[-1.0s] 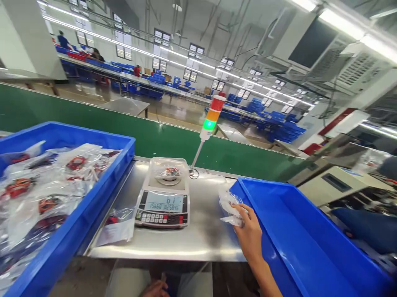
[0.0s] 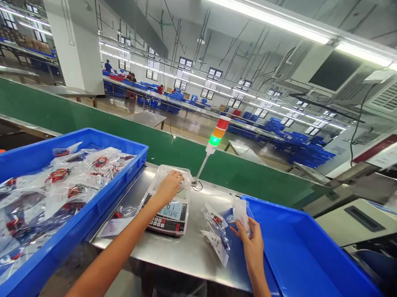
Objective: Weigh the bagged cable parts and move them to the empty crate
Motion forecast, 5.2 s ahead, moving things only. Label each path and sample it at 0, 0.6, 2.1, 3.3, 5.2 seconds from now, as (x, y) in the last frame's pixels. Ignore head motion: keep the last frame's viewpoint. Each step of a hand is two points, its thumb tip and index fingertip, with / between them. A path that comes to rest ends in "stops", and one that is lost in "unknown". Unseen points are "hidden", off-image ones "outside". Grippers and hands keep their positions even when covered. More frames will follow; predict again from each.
clear bag of red cable parts: (176, 181) (94, 146) hidden hidden hidden
clear bag of red cable parts: (239, 214) (172, 177) (176, 181) hidden hidden
clear bag of red cable parts: (217, 243) (217, 243) (233, 244) (172, 178) hidden
clear bag of red cable parts: (215, 219) (215, 219) (215, 219) (215, 230) (174, 177)
clear bag of red cable parts: hidden hidden hidden (291, 263) (284, 250)
left hand: (179, 185)/(184, 184) (78, 144)/(76, 144) (176, 177)/(177, 175) (161, 170)/(166, 165) unknown
right hand: (238, 220)/(243, 214) (186, 181)/(181, 171) (230, 250)/(237, 241) (217, 238)/(216, 229) (281, 260)/(305, 249)

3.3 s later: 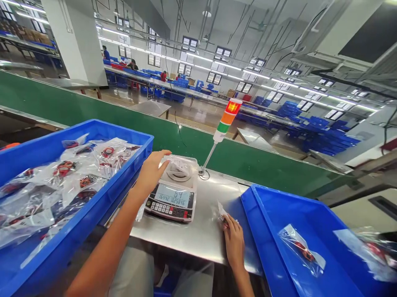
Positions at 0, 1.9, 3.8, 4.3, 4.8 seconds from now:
clear bag of red cable parts: (222, 217) (180, 167) (180, 167) (181, 168) (181, 171)
clear bag of red cable parts: (302, 250) (300, 238) (216, 229) stops
clear bag of red cable parts: hidden (318, 245) (232, 221) stops
clear bag of red cable parts: hidden hidden hidden (313, 220) (233, 204)
right hand: (224, 224)/(223, 216) (289, 246)/(317, 236) unknown

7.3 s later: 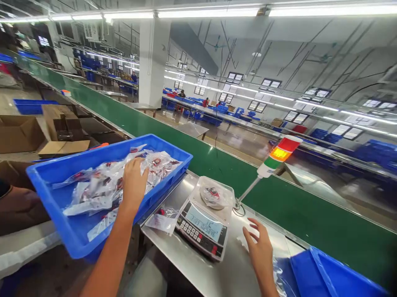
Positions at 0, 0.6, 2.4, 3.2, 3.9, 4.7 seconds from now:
clear bag of red cable parts: (271, 296) outside (216, 195) (220, 194) hidden hidden
clear bag of red cable parts: (264, 247) (264, 247) (264, 247) (264, 247) (255, 267) (244, 292)
clear bag of red cable parts: hidden hidden outside (283, 296) (216, 196) (218, 195)
left hand: (147, 167)/(147, 159) (209, 203)/(215, 198) (186, 257)/(186, 266) (229, 203)/(234, 196) (143, 156)/(137, 145) (235, 266)/(232, 242)
right hand: (247, 226)/(248, 220) outside unknown

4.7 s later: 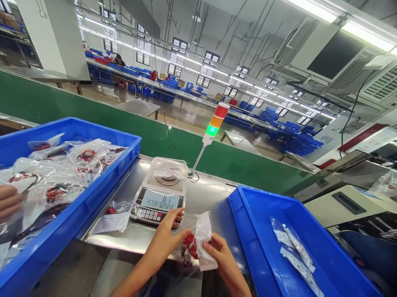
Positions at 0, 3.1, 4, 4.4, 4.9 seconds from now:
clear bag of red cable parts: (195, 243) (165, 169) (165, 169) (165, 166) hidden
clear bag of red cable parts: (301, 271) (298, 213) (205, 213) (201, 177) (163, 175)
clear bag of red cable parts: (282, 234) (297, 211) (198, 208) (193, 214) (193, 214)
clear bag of red cable parts: (298, 246) (303, 214) (200, 211) (195, 219) (195, 219)
left hand: (188, 228)/(186, 209) (127, 219)/(129, 222) (147, 189)/(153, 189) (154, 158)/(158, 159) (54, 168)/(72, 154)
right hand: (202, 243)/(196, 233) (301, 220)/(296, 218) (217, 227)/(218, 232) (207, 177)/(204, 178) (192, 188)/(187, 184)

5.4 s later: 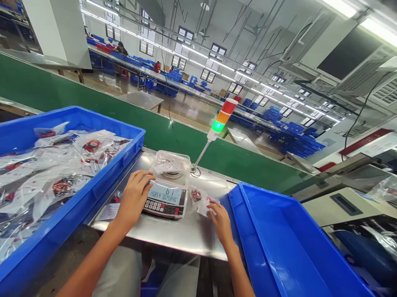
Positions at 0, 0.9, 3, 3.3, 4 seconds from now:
clear bag of red cable parts: (167, 167) (85, 145) hidden hidden hidden
clear bag of red cable parts: (201, 200) (172, 168) hidden hidden hidden
clear bag of red cable parts: (202, 210) (202, 210) (202, 210) (202, 210) (162, 152)
clear bag of red cable parts: hidden (293, 247) (277, 225) (279, 229) (192, 159)
left hand: (150, 181)/(156, 180) (65, 140)/(62, 146) unknown
right hand: (209, 210)/(205, 208) (184, 169)/(178, 169) (266, 220)/(274, 219) (274, 231)/(274, 230) (193, 165)/(190, 159)

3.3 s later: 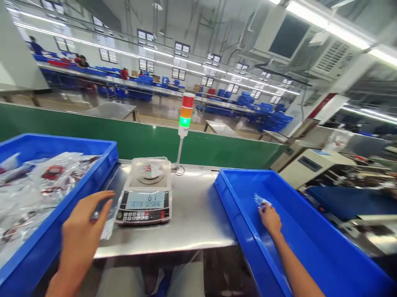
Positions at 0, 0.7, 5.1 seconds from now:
clear bag of red cable parts: (150, 170) (125, 162) hidden
clear bag of red cable parts: (262, 203) (157, 162) (149, 168)
left hand: (107, 203)/(110, 197) (101, 151)/(103, 151) unknown
right hand: (259, 206)/(259, 205) (166, 166)/(161, 162) (193, 201)/(192, 192)

